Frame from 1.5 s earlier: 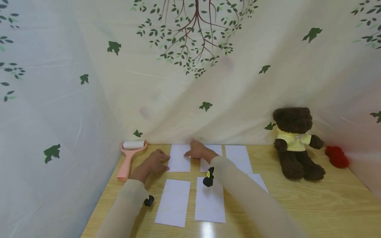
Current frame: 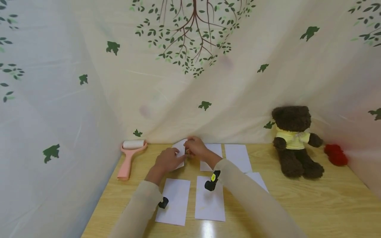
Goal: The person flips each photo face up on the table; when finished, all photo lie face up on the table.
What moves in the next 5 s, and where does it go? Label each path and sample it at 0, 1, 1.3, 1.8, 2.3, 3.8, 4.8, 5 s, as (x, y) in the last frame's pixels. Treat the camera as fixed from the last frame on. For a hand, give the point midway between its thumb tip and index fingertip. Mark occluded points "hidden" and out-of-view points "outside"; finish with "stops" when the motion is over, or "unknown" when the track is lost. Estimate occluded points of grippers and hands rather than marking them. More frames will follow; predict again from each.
photo of people by a building: (179, 151) (181, 159) stops
left hand: (182, 154) (169, 162) (169, 161) (195, 162) (204, 166) (214, 160) (202, 160) (201, 159)
right hand: (186, 142) (186, 146) (203, 141) (219, 148) (218, 150) (220, 140) (213, 150) (213, 151)

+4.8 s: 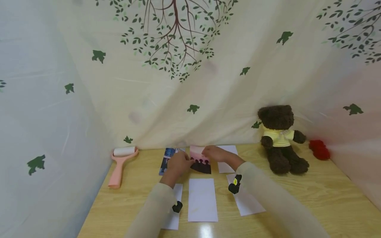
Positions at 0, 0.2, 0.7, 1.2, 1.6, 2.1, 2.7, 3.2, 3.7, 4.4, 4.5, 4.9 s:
photo of a sunset: (228, 159) (228, 159) (228, 159) (228, 159) (228, 159) (230, 158) (230, 158) (230, 157) (230, 152) (229, 148) (227, 148) (228, 152)
left hand: (193, 163) (192, 162) (189, 161) (193, 161) (213, 162) (221, 169) (220, 167) (220, 169) (230, 163) (229, 155) (227, 155) (222, 155)
right hand: (204, 152) (203, 154) (204, 153) (216, 147) (233, 148) (234, 148) (235, 147) (235, 144) (236, 141) (234, 138) (232, 140) (230, 143)

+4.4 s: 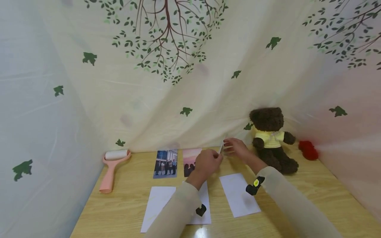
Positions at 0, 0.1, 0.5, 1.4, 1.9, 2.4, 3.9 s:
photo of a sunset: (222, 150) (220, 149) (221, 153) (223, 159) stops
left hand: (222, 156) (220, 157) (215, 157) (201, 179) (155, 199) (149, 216) (151, 214)
right hand: (227, 140) (225, 142) (222, 145) (225, 158) (217, 161) (187, 186) (170, 186)

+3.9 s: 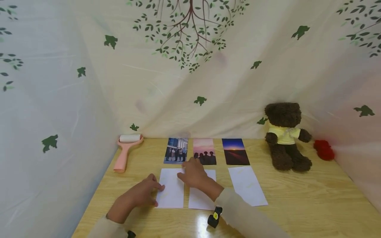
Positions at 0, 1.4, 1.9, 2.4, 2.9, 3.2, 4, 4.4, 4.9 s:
left hand: (162, 197) (173, 187) (179, 180) (165, 182) (160, 186) (177, 188) (195, 197) (191, 200) (191, 201)
right hand: (181, 173) (178, 165) (179, 161) (179, 168) (188, 170) (209, 176) (214, 174) (213, 173) (211, 170)

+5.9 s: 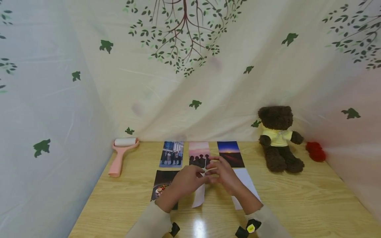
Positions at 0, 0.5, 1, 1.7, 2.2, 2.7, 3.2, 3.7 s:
left hand: (210, 176) (195, 185) (194, 184) (234, 192) (232, 200) (232, 203) (236, 199) (248, 188)
right hand: (211, 160) (206, 170) (211, 173) (247, 170) (246, 172) (243, 172) (247, 165) (245, 161)

